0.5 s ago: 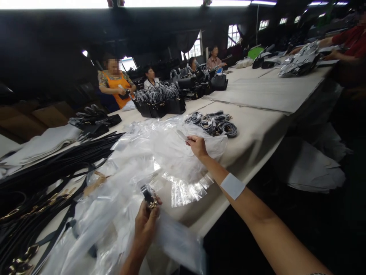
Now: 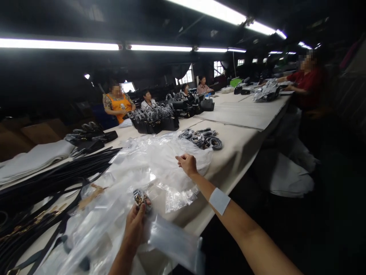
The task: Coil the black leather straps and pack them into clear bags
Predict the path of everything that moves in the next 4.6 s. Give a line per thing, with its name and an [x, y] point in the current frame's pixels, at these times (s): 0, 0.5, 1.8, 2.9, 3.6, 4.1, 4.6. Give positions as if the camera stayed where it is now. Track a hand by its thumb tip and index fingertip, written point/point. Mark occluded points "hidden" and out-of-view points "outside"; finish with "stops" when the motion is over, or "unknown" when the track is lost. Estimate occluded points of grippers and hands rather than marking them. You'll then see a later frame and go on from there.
coiled black strap in clear wrap: [141, 199] [137, 202] [138, 199] [177, 207] [190, 200] [186, 202] [189, 207]
small white protective strip: hidden hidden [159, 161] hidden [204, 216] hidden hidden
left hand: [145, 204]/[147, 202] [140, 205]/[145, 203] [141, 204]/[146, 204] [179, 228]/[181, 214] [190, 216]/[192, 203] [190, 220]/[191, 210] [192, 227]/[193, 218]
right hand: [176, 157]/[178, 161] [158, 173]/[160, 177] [167, 168]/[169, 170] [182, 211]/[180, 216] [193, 202]/[191, 201] [188, 204]/[189, 206] [189, 210]/[190, 217]

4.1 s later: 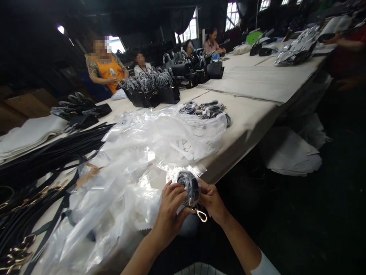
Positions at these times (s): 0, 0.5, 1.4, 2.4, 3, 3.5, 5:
coiled black strap in clear wrap: [188, 189] [191, 193] [176, 187] [169, 186] [167, 184] [165, 185] [161, 185]
small white protective strip: hidden hidden hidden hidden [181, 190] [166, 190] hidden
left hand: [192, 206]/[194, 197] [195, 214]/[196, 204] [177, 203]/[178, 199] [172, 198]/[171, 194] [170, 192]/[165, 203] [168, 195]/[170, 196] [158, 190]/[161, 186]
right hand: [191, 193]/[191, 193] [191, 197]/[192, 203] [178, 204]/[177, 199] [173, 191]/[173, 197] [176, 190]/[182, 189] [174, 199]/[169, 190] [162, 185]/[164, 186]

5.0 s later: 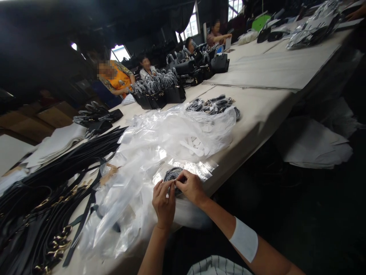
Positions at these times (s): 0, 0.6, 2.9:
coiled black strap in clear wrap: [174, 180] [175, 181] [207, 107]
left hand: [173, 185]/[175, 182] [174, 182]/[174, 184] [153, 188]/[156, 190]
right hand: [176, 181]/[177, 181] [176, 181]/[178, 182] [203, 102]/[204, 102]

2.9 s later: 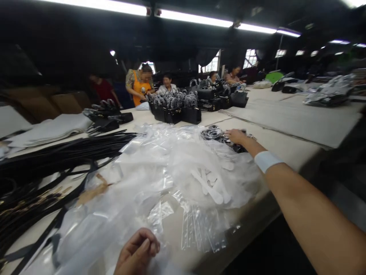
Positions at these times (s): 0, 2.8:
left hand: [149, 241]/[150, 243] outside/[55, 260]

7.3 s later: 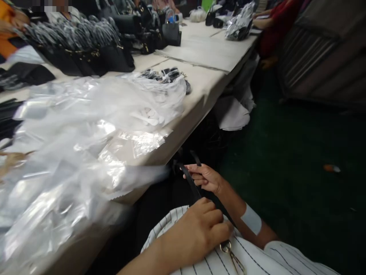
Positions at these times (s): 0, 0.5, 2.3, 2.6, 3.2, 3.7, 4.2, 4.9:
long black leather strap with gold clasps: [193, 186] [220, 180] [208, 233] [238, 177] [202, 187] [182, 192] [183, 201] hidden
left hand: [223, 228]/[231, 226] [190, 199]/[203, 196] unknown
right hand: [188, 166]/[184, 169] [208, 168]/[199, 166] [253, 255]/[218, 227] [270, 178]/[256, 169] [245, 185]/[240, 175] [212, 189]/[211, 189] [188, 203]/[189, 203] [193, 188]/[189, 192]

